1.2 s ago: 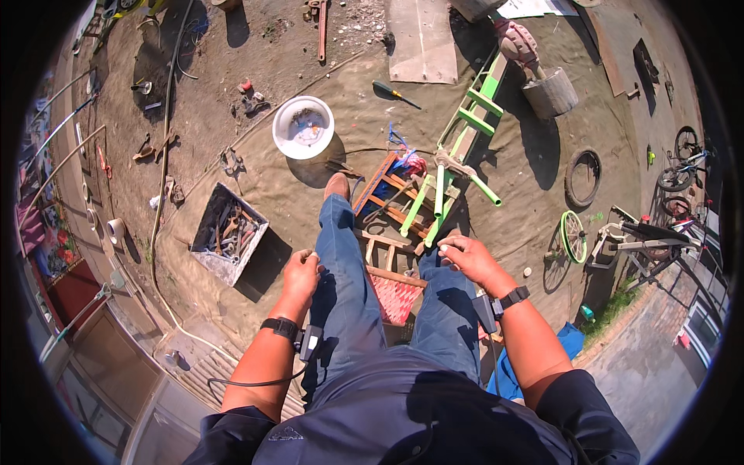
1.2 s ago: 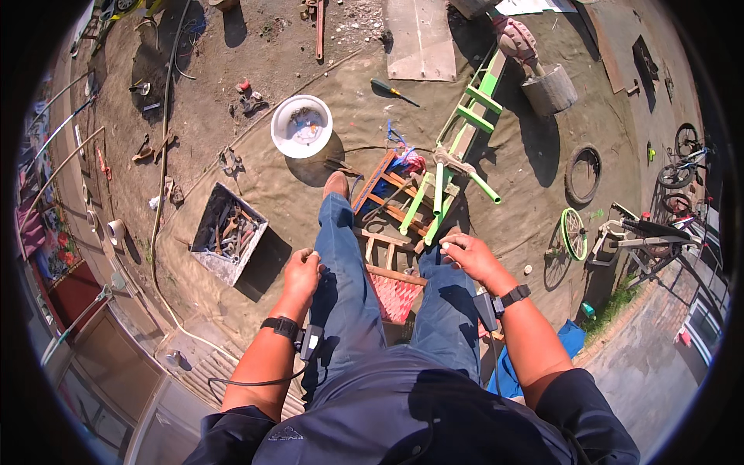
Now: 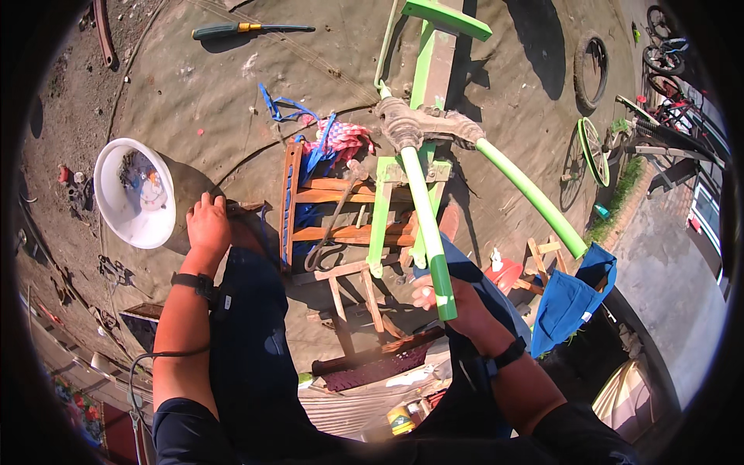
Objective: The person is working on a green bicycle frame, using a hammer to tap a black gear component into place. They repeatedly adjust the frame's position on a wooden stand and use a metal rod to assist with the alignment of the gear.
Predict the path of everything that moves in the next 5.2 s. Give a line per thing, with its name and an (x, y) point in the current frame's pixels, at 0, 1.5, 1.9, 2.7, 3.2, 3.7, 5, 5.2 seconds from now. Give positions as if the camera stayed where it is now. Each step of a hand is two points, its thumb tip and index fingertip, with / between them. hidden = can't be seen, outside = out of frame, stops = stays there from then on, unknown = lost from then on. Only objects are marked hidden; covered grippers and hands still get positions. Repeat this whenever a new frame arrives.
rusty metal pliers: (242, 208) (540, 249) (490, 169) (476, 154) (460, 151) (465, 150) (475, 163) (473, 169)
left hand: (219, 217)/(219, 204) (473, 286)/(473, 270) (446, 209)/(445, 203) (439, 205)/(442, 193) (428, 192)/(429, 191) (433, 184)/(435, 193) (442, 194)/(445, 198) (438, 197)/(444, 202)
right hand: (425, 297)/(418, 288) (455, 244)/(446, 265) (406, 215)/(400, 226) (410, 213)/(397, 215) (418, 201)/(414, 210) (537, 222)/(531, 178) (508, 221)/(498, 212) (505, 224)/(494, 213)

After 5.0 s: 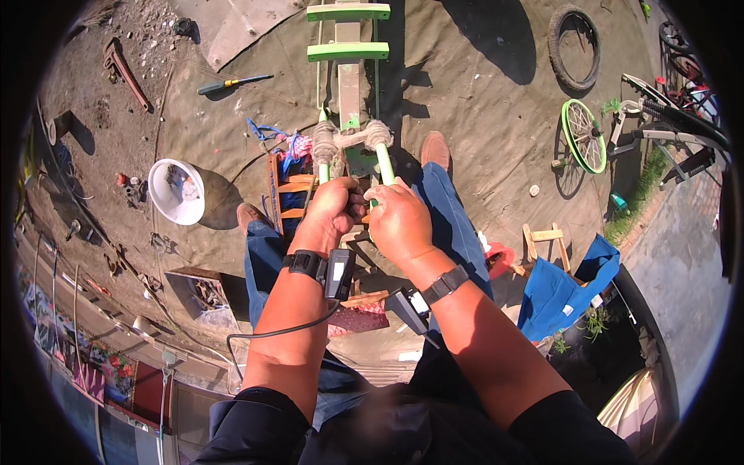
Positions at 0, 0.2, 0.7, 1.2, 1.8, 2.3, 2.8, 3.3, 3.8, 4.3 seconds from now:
rusty metal pliers: (339, 167) (338, 171) (337, 165) (338, 170) (336, 201) (264, 271) (408, 332) (421, 369) (499, 319) (547, 223)
left hand: (357, 185)/(356, 188) (354, 187)/(357, 191) (352, 180)/(357, 184) (355, 185)/(360, 190) (346, 232)/(351, 225) (279, 304)/(285, 293) (381, 371)/(384, 347) (407, 386)/(393, 345) (348, 385)/(323, 352) (267, 371)/(258, 352)
right hand: (382, 204)/(371, 198) (379, 206)/(370, 198) (378, 208)/(367, 198) (379, 211)/(367, 200) (370, 209)/(363, 197) (377, 230)/(386, 209) (406, 353)/(382, 325) (472, 365)/(437, 359) (505, 301)/(503, 296) (549, 211)/(547, 197)

